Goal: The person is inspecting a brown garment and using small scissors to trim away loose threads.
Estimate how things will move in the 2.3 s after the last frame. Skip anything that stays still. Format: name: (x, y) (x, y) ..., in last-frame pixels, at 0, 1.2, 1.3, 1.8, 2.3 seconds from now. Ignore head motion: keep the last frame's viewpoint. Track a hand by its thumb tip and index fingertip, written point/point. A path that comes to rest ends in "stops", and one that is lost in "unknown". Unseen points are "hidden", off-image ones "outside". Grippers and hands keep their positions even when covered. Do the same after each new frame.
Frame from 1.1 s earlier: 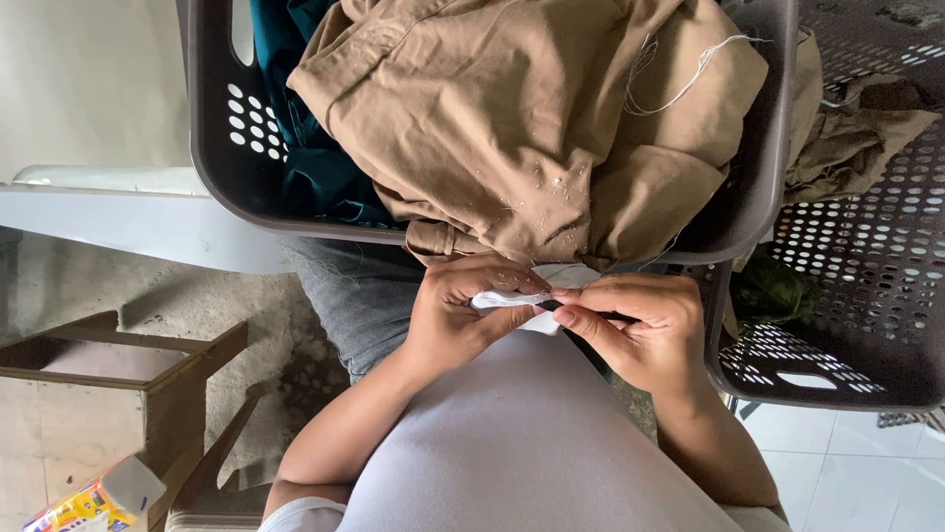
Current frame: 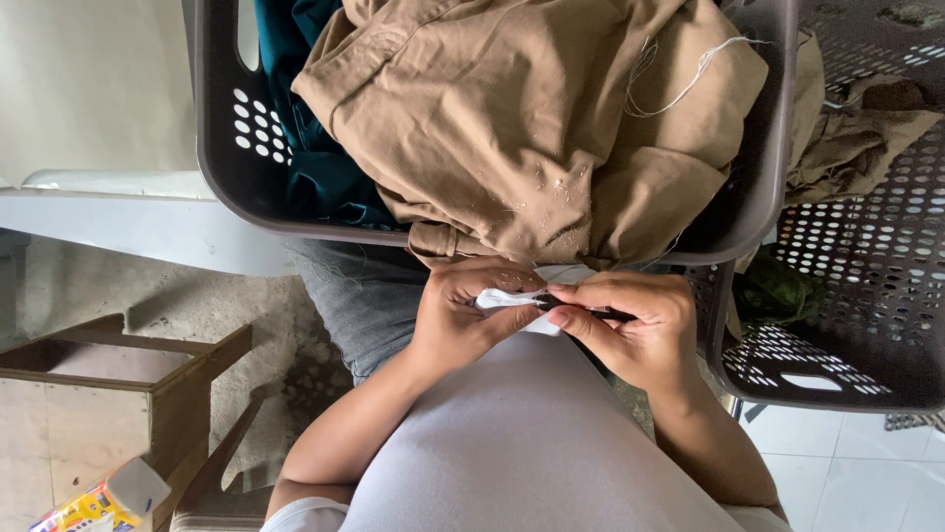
left hand: (554, 306)/(542, 295) (552, 312)/(540, 302) (553, 314)/(538, 303) (534, 319)/(525, 285) (519, 306)/(518, 298)

